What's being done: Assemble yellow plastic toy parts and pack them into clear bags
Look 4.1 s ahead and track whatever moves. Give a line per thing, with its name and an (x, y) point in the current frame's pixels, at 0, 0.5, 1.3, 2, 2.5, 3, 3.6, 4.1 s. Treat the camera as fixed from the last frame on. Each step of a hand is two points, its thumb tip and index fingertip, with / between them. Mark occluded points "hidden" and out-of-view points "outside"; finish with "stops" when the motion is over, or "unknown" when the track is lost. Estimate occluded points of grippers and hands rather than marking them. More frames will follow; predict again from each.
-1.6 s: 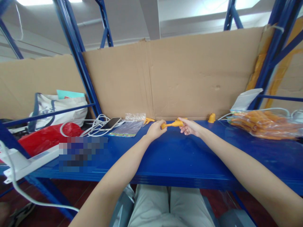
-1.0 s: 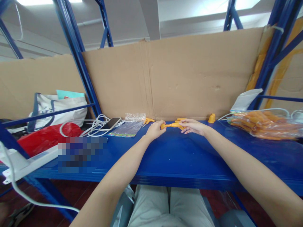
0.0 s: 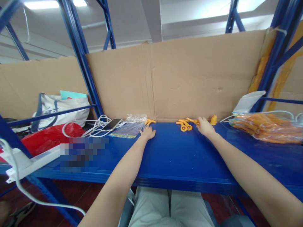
assembled yellow corkscrew: (195, 122) (193, 124) (192, 125) (192, 125) (189, 125) (187, 124) stops
yellow T-handle with metal spiral: (151, 121) (151, 121) (155, 127) (163, 130) stops
left hand: (154, 129)/(152, 128) (152, 129)/(149, 127) (164, 131)/(166, 133) (160, 132)/(161, 127) stops
right hand: (197, 126)/(195, 122) (193, 130)/(190, 125) (193, 130)/(189, 125) (191, 130)/(188, 126) (188, 129)/(185, 125) (199, 121)/(195, 117) (212, 123)/(213, 117) (211, 119)/(212, 119)

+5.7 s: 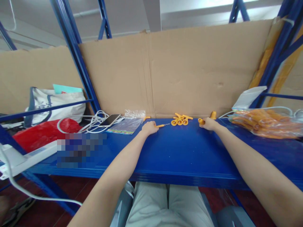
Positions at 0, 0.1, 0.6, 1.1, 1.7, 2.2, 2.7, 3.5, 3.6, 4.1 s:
yellow T-handle with metal spiral: (160, 126) (161, 124) (163, 123) (164, 124) stops
yellow plastic sleeve: (201, 122) (198, 121) (186, 121) (184, 121) (185, 120) (179, 120) stops
left hand: (157, 128)/(156, 128) (158, 128)/(157, 126) (160, 127)/(160, 123) (161, 127)/(161, 123) (161, 126)/(161, 123) (163, 125)/(165, 122) stops
right hand: (199, 125)/(199, 123) (199, 124)/(197, 121) (187, 124)/(184, 121) (183, 124)/(180, 122) (185, 123)/(182, 121) (179, 124)/(177, 117) (179, 120)/(180, 123) (179, 116)/(182, 125) (179, 115)/(181, 125) (179, 118)/(180, 125)

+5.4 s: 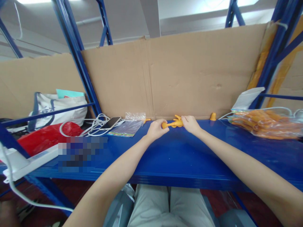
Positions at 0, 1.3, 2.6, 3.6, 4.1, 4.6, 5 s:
yellow T-handle with metal spiral: (167, 125) (169, 126) (167, 124) (193, 120) stops
yellow plastic sleeve: (178, 124) (181, 126) (178, 123) (190, 123) stops
left hand: (164, 128)/(167, 124) (168, 129)/(168, 124) (165, 127)/(166, 121) (167, 132)/(169, 130) (163, 128)/(165, 126) (149, 128)/(150, 124) (153, 127)/(155, 126)
right hand: (181, 117)/(180, 124) (181, 121)/(181, 128) (178, 118)/(179, 123) (190, 126)/(189, 122) stops

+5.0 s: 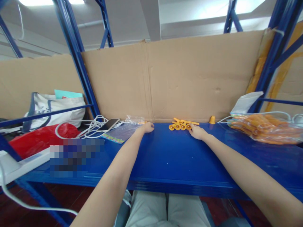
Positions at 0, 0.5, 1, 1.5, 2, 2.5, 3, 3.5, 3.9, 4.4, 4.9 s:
yellow T-handle with metal spiral: (146, 122) (158, 125) (158, 126) (163, 130) (162, 133) (162, 133) (162, 133) (162, 133) (162, 133) (163, 133) (162, 127)
yellow plastic sleeve: (212, 120) (212, 120) (212, 120) (212, 120) (212, 120) (212, 120) (213, 119) (214, 115) (216, 92) (198, 118) (184, 125)
left hand: (152, 129)/(154, 128) (158, 126)/(161, 124) (156, 129)/(156, 124) (157, 133)/(161, 130) (157, 134)/(159, 132) (157, 134)/(159, 132) (157, 135)/(160, 133) (157, 135)/(160, 132) (157, 135)/(160, 132) (158, 134)/(158, 132) (160, 130)/(161, 127)
right hand: (189, 129)/(189, 125) (189, 129)/(189, 124) (189, 129)/(189, 124) (189, 129)/(188, 125) (190, 129)/(188, 124) (194, 123)/(191, 119) (206, 122)/(208, 121) (208, 117)/(210, 115) (215, 97)/(218, 91) (196, 120)/(195, 116) (185, 127)/(179, 123)

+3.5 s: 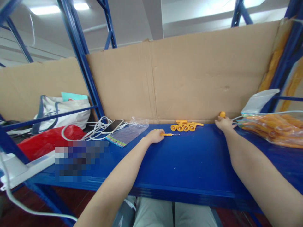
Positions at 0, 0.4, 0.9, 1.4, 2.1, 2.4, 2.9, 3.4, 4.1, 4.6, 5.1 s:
yellow T-handle with metal spiral: (167, 134) (167, 134) (168, 134) (167, 128) (167, 128) (171, 128) stops
yellow plastic sleeve: (222, 115) (225, 90) (205, 119) (190, 127) (191, 127) (187, 130) (187, 129) stops
left hand: (162, 136)/(164, 133) (162, 136)/(164, 134) (162, 136)/(163, 133) (164, 131)/(166, 128) (165, 131)/(166, 128) (169, 131)/(170, 127) stops
right hand: (216, 118)/(218, 115) (223, 96)/(227, 89) (203, 121)/(202, 116) (191, 128)/(185, 124) (192, 129)/(186, 126) (187, 131)/(181, 127) (186, 132)/(180, 126) (186, 124)/(185, 127) (187, 121)/(190, 132) (186, 127)/(186, 129) (188, 121)/(187, 130)

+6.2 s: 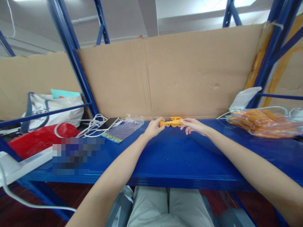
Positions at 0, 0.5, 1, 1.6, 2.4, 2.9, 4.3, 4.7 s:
yellow T-handle with metal spiral: (164, 124) (164, 123) (167, 123) (168, 125) (168, 125) (167, 125) hidden (199, 119)
yellow plastic sleeve: (177, 122) (178, 120) (178, 123) (180, 124) (181, 125) (181, 126) hidden (202, 124)
clear bag with printed header: (124, 129) (124, 129) (124, 129) (124, 129) (124, 129) (124, 129) (134, 128) (139, 125)
left hand: (164, 125)/(165, 123) (164, 124)/(165, 122) (169, 126)/(169, 124) (169, 127)/(170, 124) (172, 127)/(169, 128) (170, 128)/(167, 127) (153, 128)/(150, 128) (152, 128)/(153, 130)
right hand: (178, 121)/(180, 125) (178, 121)/(182, 126) (181, 117)/(184, 123) (184, 120)/(184, 126) (185, 120)/(184, 126) (181, 121)/(181, 127) (191, 122)/(190, 117) (171, 121)/(169, 117)

